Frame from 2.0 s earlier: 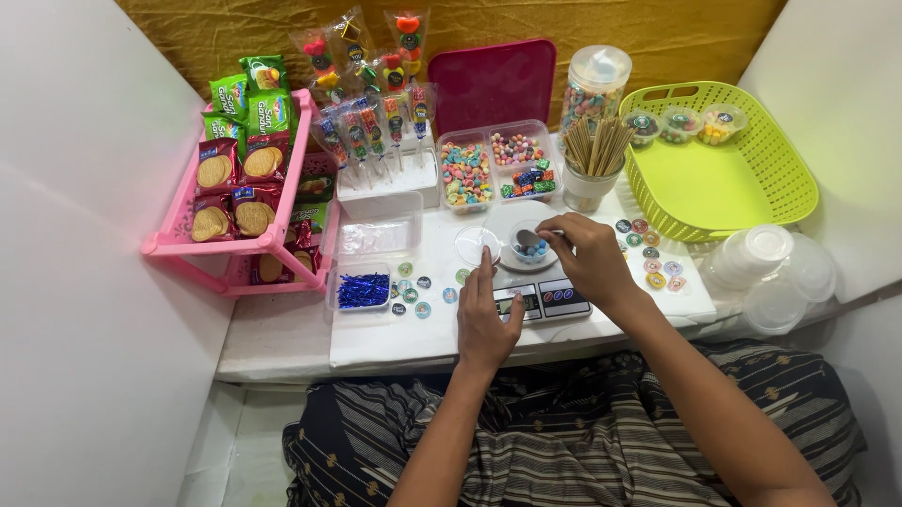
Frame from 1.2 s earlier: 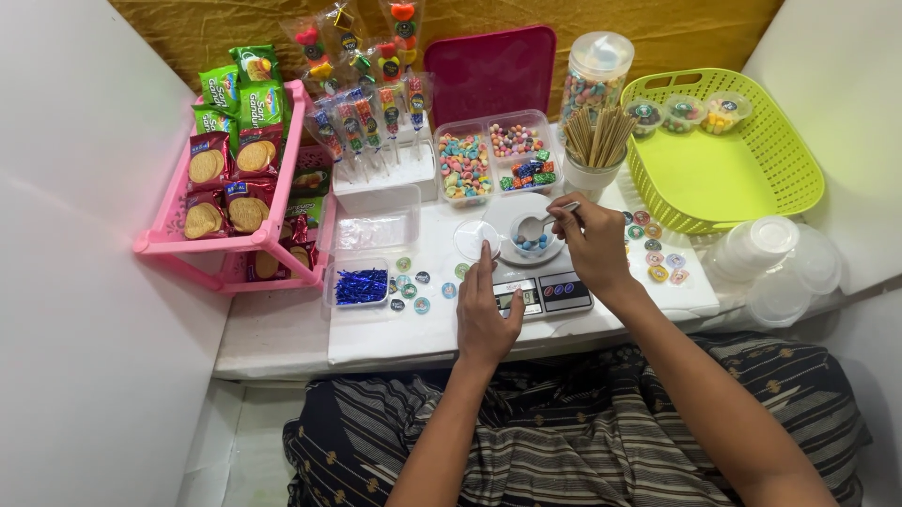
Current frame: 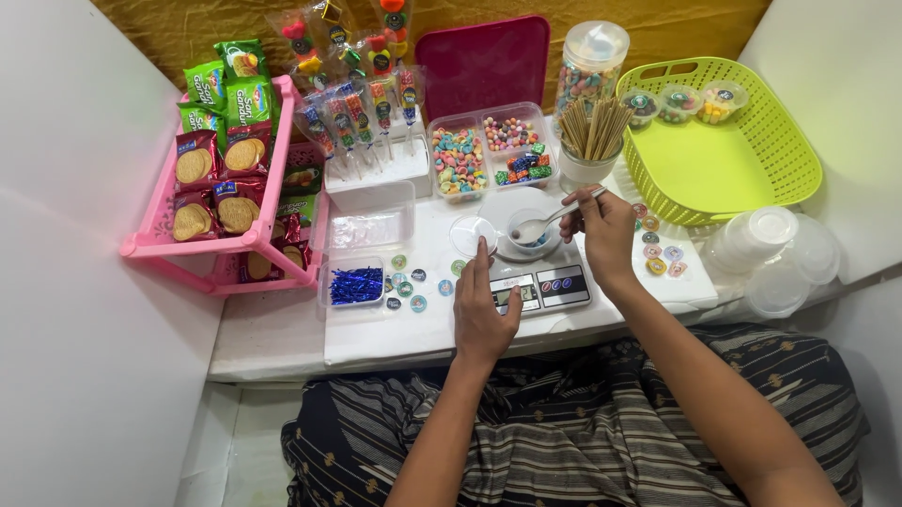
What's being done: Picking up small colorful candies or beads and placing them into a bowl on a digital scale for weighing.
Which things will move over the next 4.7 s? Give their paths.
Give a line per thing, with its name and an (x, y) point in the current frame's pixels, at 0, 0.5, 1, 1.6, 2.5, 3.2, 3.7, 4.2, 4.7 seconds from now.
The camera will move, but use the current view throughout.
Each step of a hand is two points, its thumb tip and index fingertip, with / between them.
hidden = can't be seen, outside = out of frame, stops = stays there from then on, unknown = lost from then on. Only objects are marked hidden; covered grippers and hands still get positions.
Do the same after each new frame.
small metal spoon: (558, 214) (562, 216) (550, 119) (563, 204) (505, 107) (508, 104) (506, 102) (508, 116) (508, 115)
right hand: (584, 186)/(564, 207) (596, 188)/(574, 206) (554, 92)/(555, 105) (582, 181)/(568, 199) (508, 105)/(505, 102) (513, 95)/(509, 93) (510, 94)/(509, 93) (508, 101)/(514, 102) (504, 112)/(498, 102)

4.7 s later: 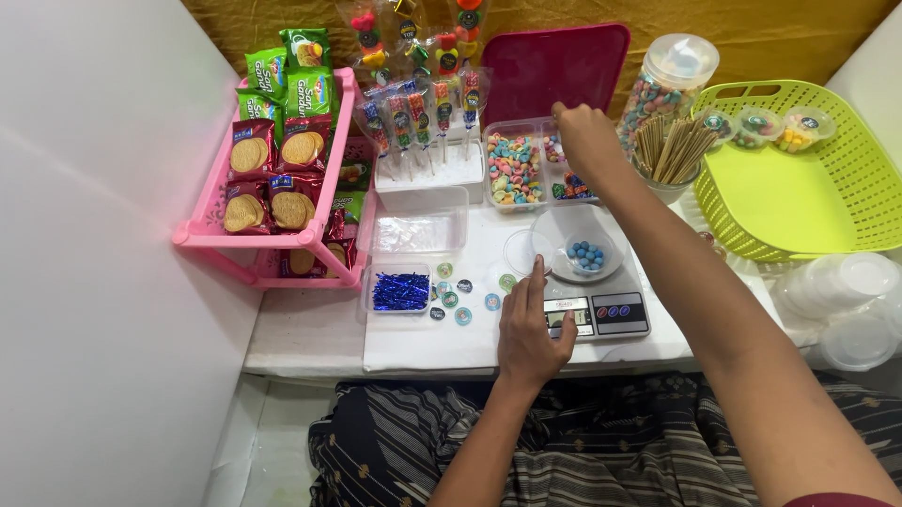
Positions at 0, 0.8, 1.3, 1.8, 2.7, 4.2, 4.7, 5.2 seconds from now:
small metal spoon: (571, 130) (572, 130) (572, 131) (571, 127) (572, 130) (622, 262) (647, 188) (598, 139)
right hand: (566, 126)/(561, 115) (582, 125)/(575, 126) (581, 127)/(573, 127) (589, 121)/(578, 120) (595, 128)/(586, 127) (644, 268)/(633, 261) (660, 187)/(642, 183) (580, 115)/(581, 115)

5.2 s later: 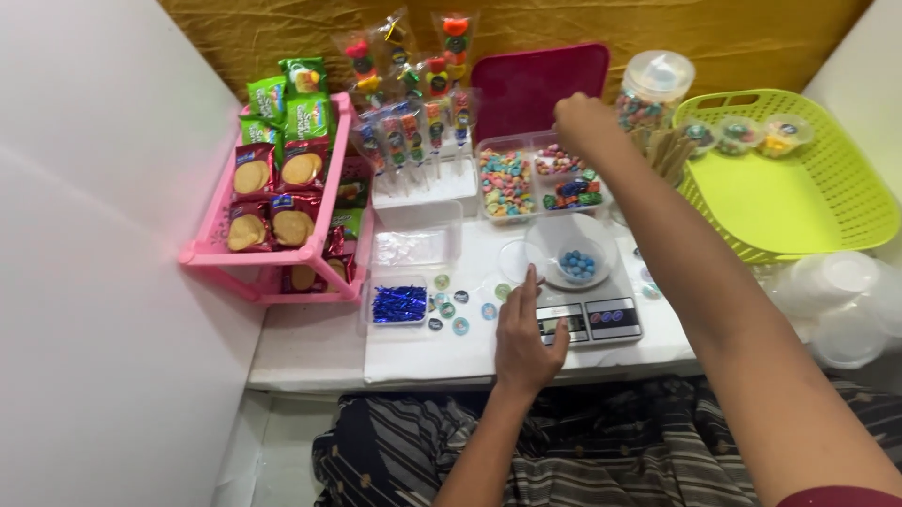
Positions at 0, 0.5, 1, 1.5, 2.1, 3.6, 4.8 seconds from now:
small metal spoon: (581, 152) (549, 121) (563, 126) (570, 121) hidden hidden (566, 148)
right hand: (565, 128)/(567, 129) (547, 118)/(557, 126) (564, 126)/(569, 131) (570, 121)/(579, 131) (564, 137)/(571, 149) (572, 150)/(573, 156) (590, 152)/(575, 141)

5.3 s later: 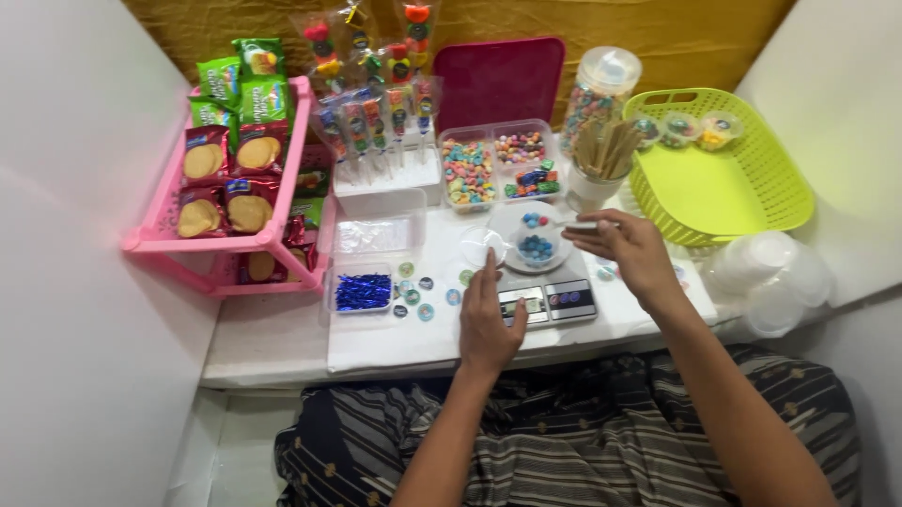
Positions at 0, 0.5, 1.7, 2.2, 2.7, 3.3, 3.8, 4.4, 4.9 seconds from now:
small metal spoon: (562, 225) (565, 248) (559, 241) (557, 232) (561, 227) (568, 214) (568, 121) (567, 237) (557, 239)
red round candy: (543, 221) (533, 248) (520, 245) (520, 245) (519, 241) (524, 220) hidden hidden hidden
spoonful of blue candies: (531, 220) (527, 252) hidden hidden hidden hidden hidden hidden hidden
right hand: (604, 221)/(581, 216) (586, 251)/(564, 240) (576, 241)/(560, 238) (572, 220)/(563, 226) (589, 210)/(571, 220) (619, 198)/(593, 206) (577, 96)/(569, 99) (595, 223)/(570, 234) (587, 227)/(562, 233)

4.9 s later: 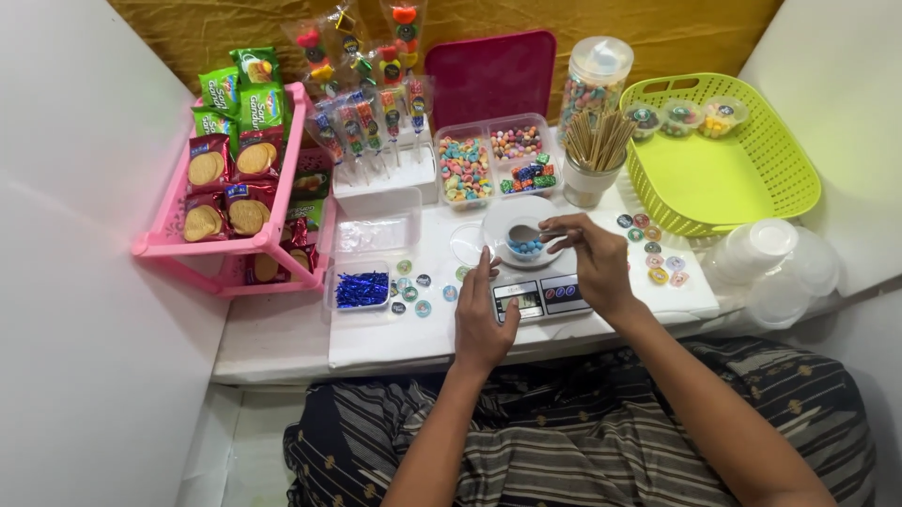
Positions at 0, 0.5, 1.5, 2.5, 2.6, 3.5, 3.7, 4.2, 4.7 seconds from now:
small metal spoon: (544, 234) (556, 198) (514, 110) (523, 132) (523, 132) (521, 140) (521, 139) (523, 130) (520, 129)
right hand: (572, 221)/(550, 228) (587, 186)/(564, 190) (514, 108)/(518, 115) (523, 127)/(522, 125) (524, 118)/(522, 125) (532, 132)/(524, 135) (531, 132)/(523, 135) (533, 128)/(523, 127) (529, 126)/(517, 123)

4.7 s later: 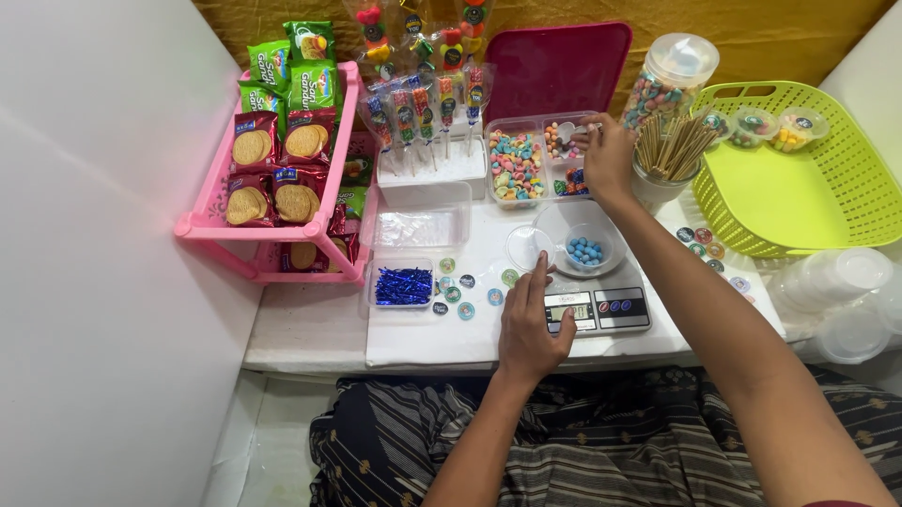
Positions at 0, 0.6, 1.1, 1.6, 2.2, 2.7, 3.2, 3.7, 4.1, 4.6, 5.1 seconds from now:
small metal spoon: (582, 130) (584, 134) (581, 139) (579, 133) (580, 129) (581, 125) (576, 121) (583, 128) (593, 129) (632, 237) (616, 265)
spoonful of orange candies: hidden hidden hidden hidden hidden hidden (549, 128) (553, 122) (551, 123) (589, 233) (586, 261)
right hand: (593, 127)/(580, 123) (596, 131)/(580, 129) (594, 134)/(581, 132) (598, 127)/(582, 126) (603, 125)/(587, 120) (616, 108)/(597, 113) (603, 101)/(586, 111) (618, 125)/(602, 121) (640, 130)/(617, 124) (687, 230)/(654, 231) (642, 264)/(617, 260)

